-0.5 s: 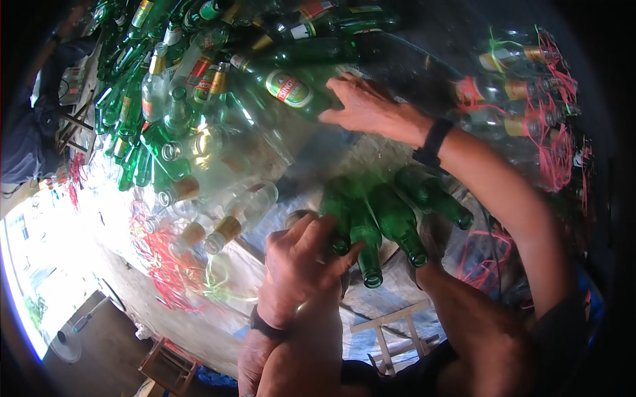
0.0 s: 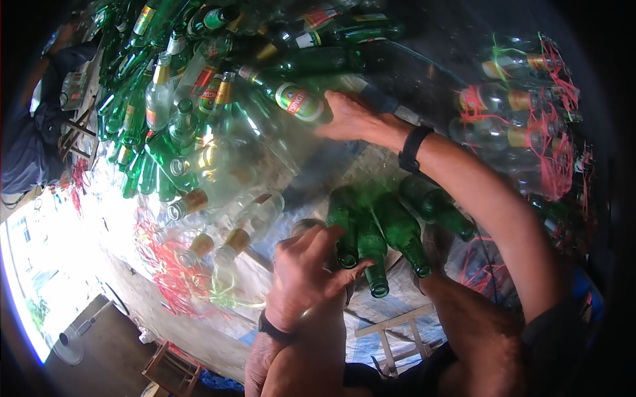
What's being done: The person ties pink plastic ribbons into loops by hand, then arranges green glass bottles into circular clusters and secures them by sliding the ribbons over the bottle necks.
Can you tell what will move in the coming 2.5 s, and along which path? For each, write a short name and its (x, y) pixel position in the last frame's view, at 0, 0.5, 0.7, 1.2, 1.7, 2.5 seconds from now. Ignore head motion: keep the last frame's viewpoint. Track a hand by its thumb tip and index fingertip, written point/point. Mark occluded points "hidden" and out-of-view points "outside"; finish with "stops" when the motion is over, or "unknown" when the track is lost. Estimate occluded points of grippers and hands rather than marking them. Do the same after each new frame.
green Tsingtao beer bottle with label: (296, 101) (365, 121) (368, 123) (386, 118) (423, 146) (416, 169)
right hand: (323, 125)/(330, 101) (401, 143)/(399, 116) (385, 140)/(385, 107) (383, 121)/(381, 98) (422, 163)/(417, 124) (421, 182)/(413, 153)

